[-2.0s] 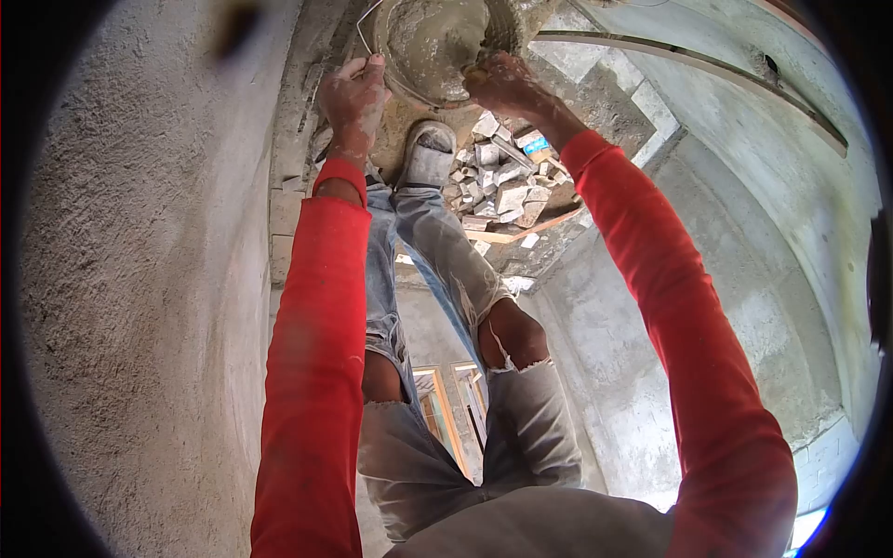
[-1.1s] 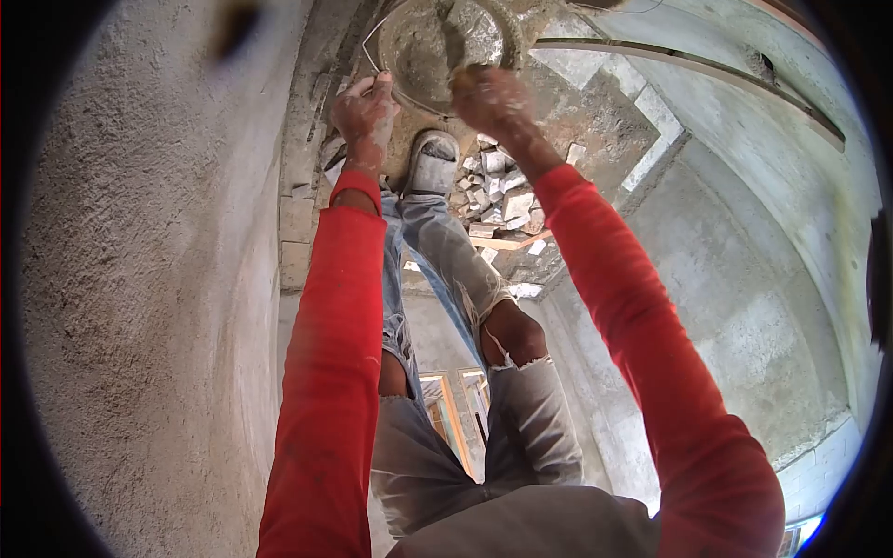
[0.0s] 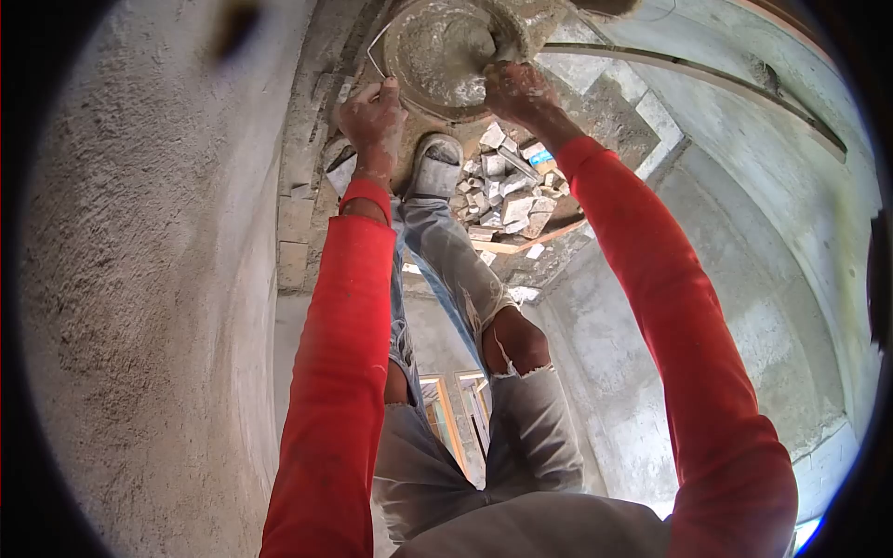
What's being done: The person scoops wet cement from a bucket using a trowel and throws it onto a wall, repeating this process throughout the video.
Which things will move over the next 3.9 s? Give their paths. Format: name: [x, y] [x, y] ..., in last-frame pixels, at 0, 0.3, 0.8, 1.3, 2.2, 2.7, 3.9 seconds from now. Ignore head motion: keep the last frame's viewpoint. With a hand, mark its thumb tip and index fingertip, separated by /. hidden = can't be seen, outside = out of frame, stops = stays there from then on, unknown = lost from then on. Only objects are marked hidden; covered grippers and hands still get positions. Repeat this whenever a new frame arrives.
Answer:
wooden-handled trowel: [486, 59] [462, 87] [475, 81] [502, 81] [443, 87] [480, 50] [456, 93]
left hand: [394, 82]/[395, 87] [410, 87]/[406, 93] [410, 83]/[407, 87] [398, 83]/[395, 88] [408, 82]/[404, 85] [394, 92]/[402, 104] [397, 94]/[399, 101]
right hand: [489, 86]/[487, 81] [466, 114]/[466, 111] [478, 113]/[482, 112] [509, 104]/[512, 104] [449, 117]/[450, 110] [495, 69]/[493, 56] [451, 101]/[448, 86]

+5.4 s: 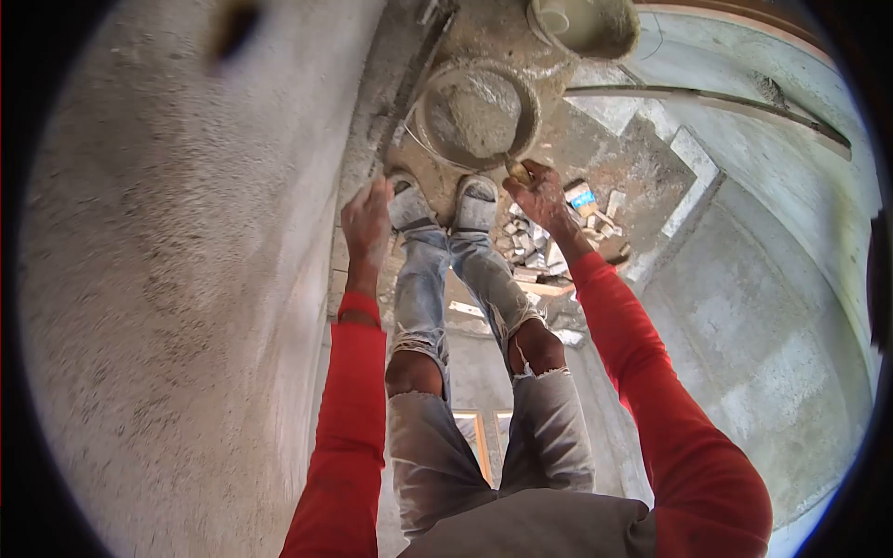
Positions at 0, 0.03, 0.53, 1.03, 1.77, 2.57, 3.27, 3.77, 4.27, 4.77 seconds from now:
wooden-handled trowel: [500, 148] [501, 147] hidden hidden hidden hidden [550, 215] [487, 148] [572, 333] hidden
left hand: [383, 183]/[390, 187] [370, 203]/[377, 206] unknown
right hand: [508, 182]/[514, 176] [511, 185]/[517, 179] outside unknown

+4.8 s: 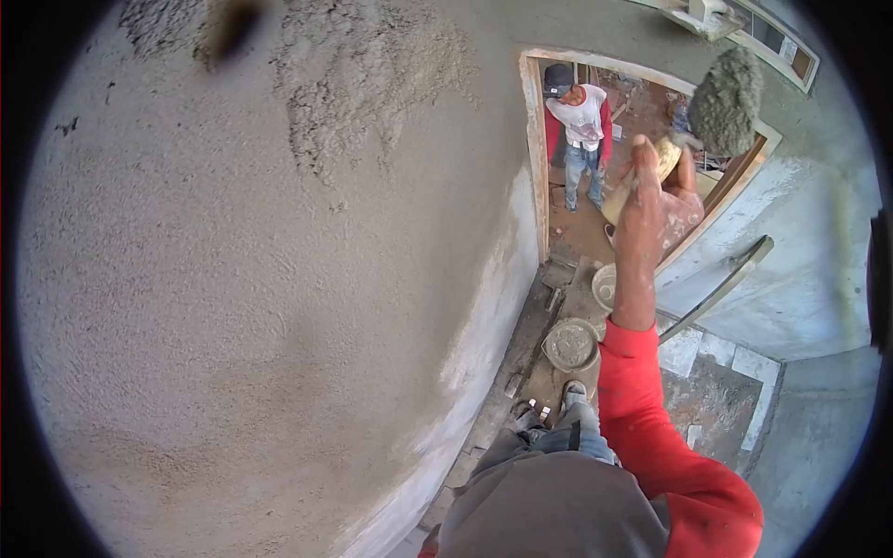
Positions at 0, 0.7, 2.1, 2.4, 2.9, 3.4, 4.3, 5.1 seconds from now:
wooden-handled trowel: [705, 128] [556, 341] [640, 177] [710, 64] [529, 338] [572, 349] [614, 193] [502, 356]
left hand: [444, 505]/[442, 505] [465, 495]/[470, 495] [461, 456]/[463, 457] [425, 484]/[430, 482] [482, 506]/[487, 506] [508, 501]/[508, 513] [466, 462]/[468, 459] [469, 497]/[474, 497]
right hand: [640, 147]/[645, 146] [552, 380]/[557, 371] [633, 208]/[623, 204] [624, 49]/[641, 61] [537, 371]/[537, 362] [578, 351]/[581, 351] [605, 227]/[597, 223] [513, 392]/[515, 382]

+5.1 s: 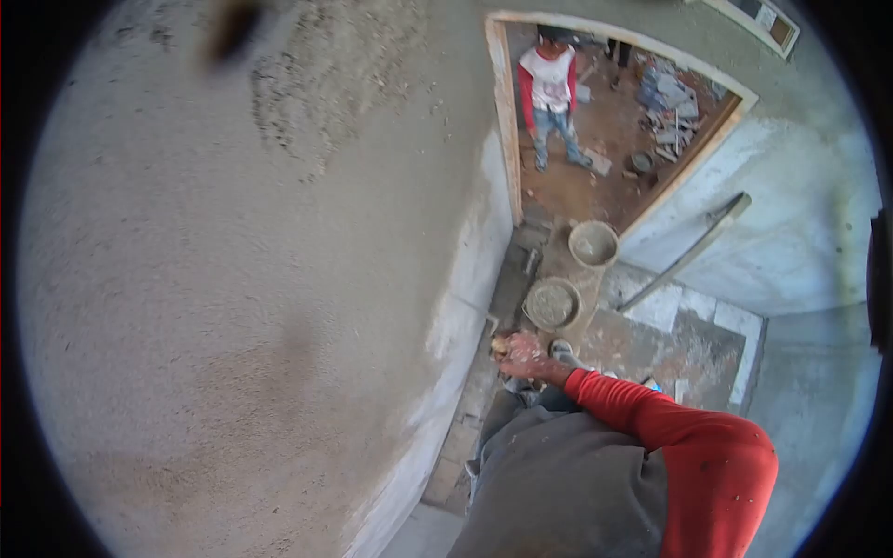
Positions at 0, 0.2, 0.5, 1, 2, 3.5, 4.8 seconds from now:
wooden-handled trowel: [487, 319] [573, 298] [569, 298] [585, 315] [518, 349] [502, 379] [490, 386]
cement bucket with wire handle: [553, 304] [553, 304] [553, 304] [551, 302] [503, 352] [471, 371] [469, 394]
left hand: [469, 466]/[474, 465] [479, 487]/[483, 488] [493, 416]/[494, 425] [553, 320]/[548, 322] [496, 387]/[488, 378] [461, 410]/[453, 390] [460, 426]/[451, 409]
right hand: [502, 355]/[503, 344] [575, 330]/[580, 326] [581, 317]/[579, 311] [588, 331]/[590, 328] [530, 363]/[526, 363] [514, 387]/[521, 390] [504, 401]/[501, 391]

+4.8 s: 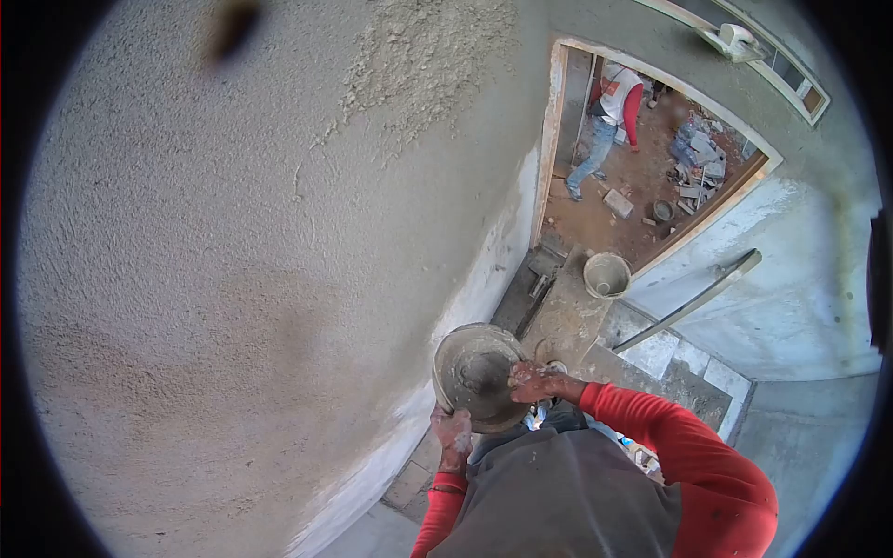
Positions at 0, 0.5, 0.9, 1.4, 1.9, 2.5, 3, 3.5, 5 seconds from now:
wooden-handled trowel: [500, 377] [550, 250] [689, 72] [523, 335] [538, 355] [710, 131] [520, 349] [546, 303] [543, 335]
cement bucket with wire handle: [483, 377] [503, 350] [482, 381] [493, 371] [519, 349] [476, 388] [491, 377] [514, 329] [542, 315]
left hand: [464, 411]/[457, 392] [481, 389]/[471, 379] [462, 418]/[455, 407] [476, 407]/[467, 384] [498, 387]/[488, 369] [461, 433]/[449, 416] [474, 412]/[467, 393] [495, 371]/[482, 356] [511, 349]/[509, 325]
right hand: [511, 393]/[508, 384] [572, 297]/[557, 286] [589, 51]/[606, 55] [543, 355]/[537, 344] [556, 371]/[550, 374] [661, 131]/[661, 132] [541, 371]/[536, 360] [574, 322]/[557, 320] [551, 350]/[551, 349]

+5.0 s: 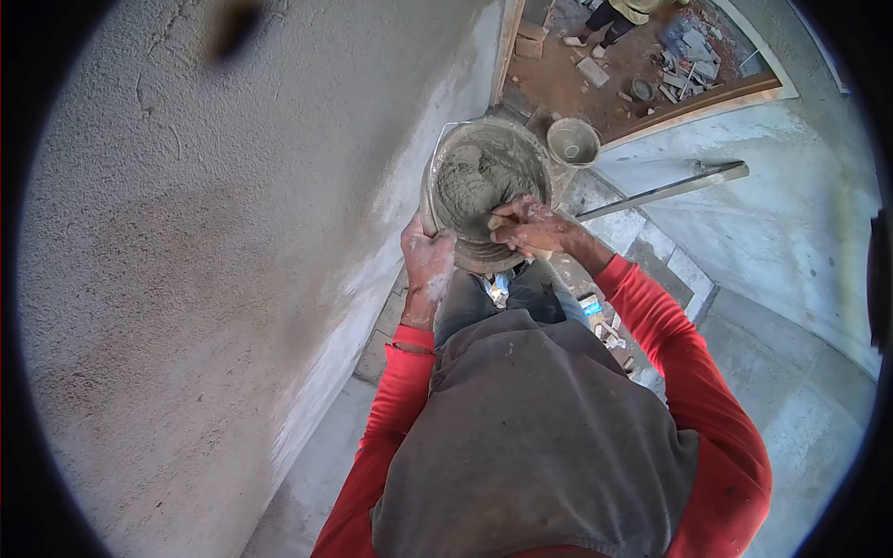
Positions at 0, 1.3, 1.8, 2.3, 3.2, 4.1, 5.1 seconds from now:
wooden-handled trowel: [488, 212] [312, 156] [483, 196] [474, 213] hidden [486, 225] outside
cement bucket with wire handle: [487, 190] [382, 268] [454, 211] [461, 187] [385, 292] [476, 191] [390, 266]
left hand: [448, 231]/[445, 201] [373, 314]/[361, 294] [412, 245]/[411, 217] [426, 240]/[414, 213] [381, 339]/[365, 324] [439, 236]/[426, 206] [380, 313]/[363, 294]
right hand: [498, 231]/[499, 229] [350, 222]/[339, 181] [487, 231]/[476, 213] [506, 235]/[490, 236] unknown

